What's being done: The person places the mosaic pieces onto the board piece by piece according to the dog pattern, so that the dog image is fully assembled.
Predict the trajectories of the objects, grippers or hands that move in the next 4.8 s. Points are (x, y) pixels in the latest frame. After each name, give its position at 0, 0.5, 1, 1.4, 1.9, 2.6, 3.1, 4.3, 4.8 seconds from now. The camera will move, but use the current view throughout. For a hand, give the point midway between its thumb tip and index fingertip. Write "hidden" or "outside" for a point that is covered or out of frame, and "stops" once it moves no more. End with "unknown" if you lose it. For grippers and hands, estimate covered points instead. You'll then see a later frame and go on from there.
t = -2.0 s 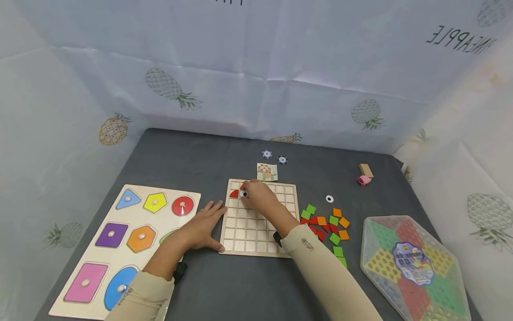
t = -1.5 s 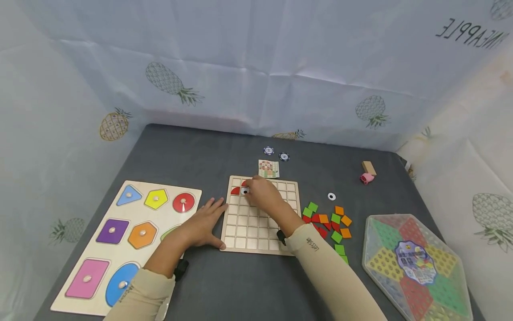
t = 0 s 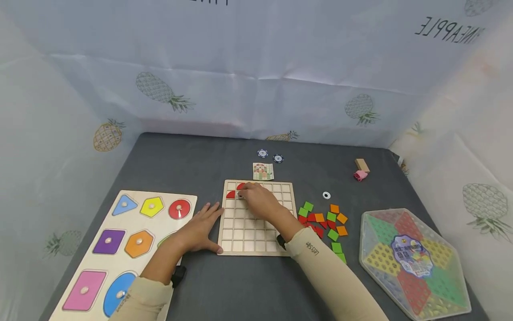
white round eye tile: (326, 194) (326, 194) (326, 194) (327, 195) (321, 191) (272, 192) (260, 194) stops
right hand: (240, 197) (284, 184) (330, 194) (328, 198) (321, 192) (270, 193) (259, 197) (265, 194) (295, 194)

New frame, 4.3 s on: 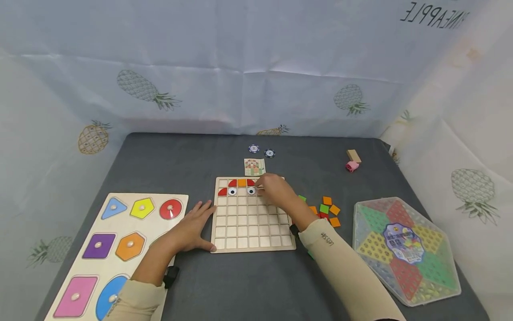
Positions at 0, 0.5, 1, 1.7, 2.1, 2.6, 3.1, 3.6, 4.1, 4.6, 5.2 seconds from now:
red triangle tile: (317, 216) (317, 216) (317, 216) (317, 216) (319, 212) (298, 195) (260, 191) (243, 191) stops
right hand: (256, 190) (286, 188) (311, 201) (318, 219) (320, 216) (296, 203) (260, 194) (244, 192) (242, 192) (242, 192) (257, 193)

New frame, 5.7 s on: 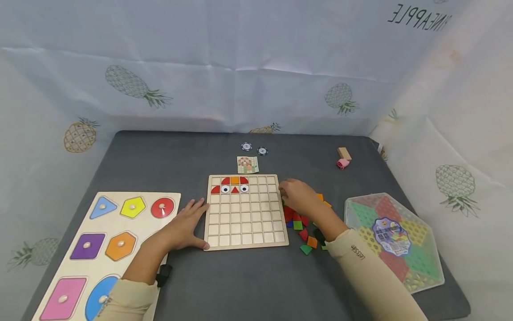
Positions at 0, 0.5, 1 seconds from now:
right hand: (280, 195) (294, 204) unknown

